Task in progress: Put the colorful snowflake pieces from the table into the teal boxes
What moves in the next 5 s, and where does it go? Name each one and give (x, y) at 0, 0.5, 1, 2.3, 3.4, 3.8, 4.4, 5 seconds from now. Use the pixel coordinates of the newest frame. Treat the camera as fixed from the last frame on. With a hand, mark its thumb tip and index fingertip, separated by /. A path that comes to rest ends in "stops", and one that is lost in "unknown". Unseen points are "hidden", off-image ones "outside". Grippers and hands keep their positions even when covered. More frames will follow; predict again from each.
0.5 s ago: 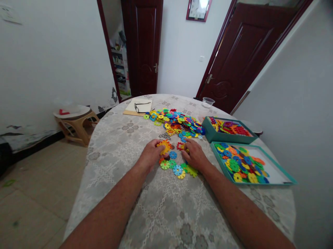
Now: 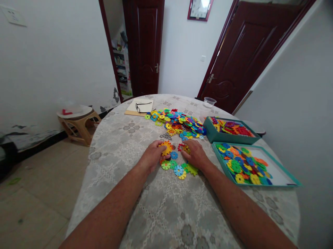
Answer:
bunch of orange and red gear pieces: (167, 148) (167, 149) (174, 155) (176, 148) (224, 128) hidden hidden hidden
bunch of lime green gear pieces: (191, 169) (191, 169) (191, 169) (191, 169) (191, 169) (191, 169) (196, 163) (194, 167)
left hand: (168, 147)/(167, 144) (167, 147)/(168, 144) (173, 157)/(176, 149) (176, 152)/(175, 140) (163, 171)/(167, 158) (163, 167)/(168, 158) (167, 164)/(168, 158) (166, 156)/(166, 156)
right hand: (182, 151)/(182, 144) (182, 150)/(183, 139) (174, 161)/(172, 145) (176, 155)/(175, 143) (225, 131)/(223, 126) (200, 161)/(197, 155) (197, 151)/(196, 148) (198, 167)/(193, 162)

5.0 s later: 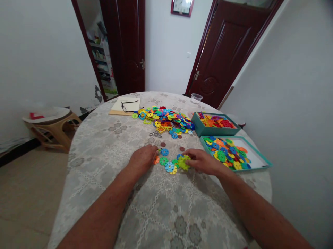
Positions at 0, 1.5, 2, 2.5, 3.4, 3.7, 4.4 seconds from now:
bunch of lime green gear pieces: (184, 163) (212, 118) (208, 118) stops
yellow snowflake piece: (191, 152) (191, 152) (191, 152) (191, 155) (183, 154) (179, 159) (205, 149)
olive green snowflake piece: hidden (158, 153) (158, 153) (160, 155) (172, 157) hidden hidden
left hand: (157, 154)/(157, 155) (154, 155)/(154, 157) (156, 155)/(155, 159) (158, 156)/(156, 160) (170, 158)/(169, 162) (174, 163)/(175, 161) (164, 164)/(164, 154)
right hand: (188, 162)/(183, 157) (212, 118)/(213, 114) (198, 142)/(195, 138) (191, 156)/(192, 153) (179, 156)/(177, 154) (177, 164)/(172, 159) (199, 143)/(198, 142)

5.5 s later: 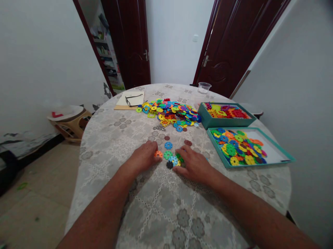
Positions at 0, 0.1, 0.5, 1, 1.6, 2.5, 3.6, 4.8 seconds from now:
bunch of green, blue and orange snowflake pieces: (172, 158) (171, 158) (173, 161) (175, 162) (234, 134) hidden hidden hidden
green snowflake piece: hidden hidden hidden hidden (170, 155) (176, 161) (175, 162) (181, 156)
bunch of small blue and yellow snowflake pieces: (204, 160) (204, 160) (204, 160) (204, 160) (204, 160) (206, 159) (188, 158) (181, 162)
left hand: (159, 159)/(157, 154) (160, 158)/(158, 154) (166, 167)/(169, 160) (169, 164)/(169, 161) (171, 159)/(172, 155) (178, 166)/(180, 159) (176, 168)/(175, 163) (177, 157)/(179, 159)
right hand: (176, 167)/(176, 154) (175, 168)/(174, 157) (175, 167)/(173, 160) (174, 167)/(169, 161) (233, 133)/(231, 129) (208, 163)/(206, 160) (190, 162)/(187, 158) (181, 158)/(176, 156)

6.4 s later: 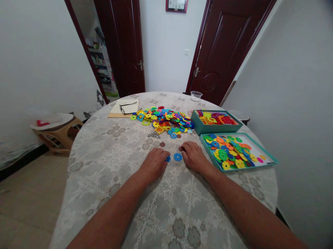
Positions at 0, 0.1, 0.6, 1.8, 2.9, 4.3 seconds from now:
left hand: (166, 163)/(170, 157) (165, 163)/(169, 155) (164, 162)/(164, 158) (168, 162)/(169, 162) (168, 158)/(169, 157) (161, 149)/(159, 142)
right hand: (183, 152)/(181, 149) (183, 151)/(183, 151) (186, 153)/(187, 153) (183, 152)/(184, 150) (177, 158)/(176, 154) (174, 166)/(172, 166)

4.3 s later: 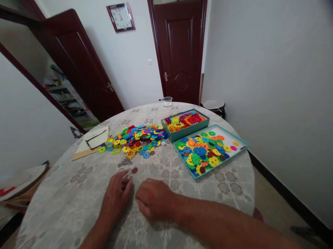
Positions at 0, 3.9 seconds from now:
pile of colorful snowflake pieces: (137, 139) (142, 145)
left hand: (130, 181)/(128, 172) (134, 158)/(132, 156)
right hand: (140, 201)/(140, 200) (144, 212)/(139, 215)

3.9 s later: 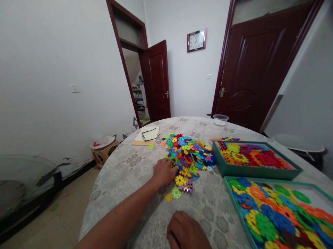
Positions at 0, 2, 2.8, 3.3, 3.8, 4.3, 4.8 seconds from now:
bunch of dark purple gear pieces: hidden (172, 188) (191, 196) (192, 200) (201, 196) (196, 200) (184, 202)
left hand: (178, 167)/(175, 164) (173, 163)/(175, 162) (182, 180)/(188, 185) (175, 237)/(179, 194) (175, 195)/(177, 188) (178, 205)/(181, 192) (176, 206)/(183, 194)
right hand: (175, 236)/(170, 236) (178, 232)/(173, 231) (197, 208)/(191, 203) (202, 205)/(197, 203) (207, 200)/(203, 198) (202, 203)/(197, 194) (189, 211)/(186, 198)

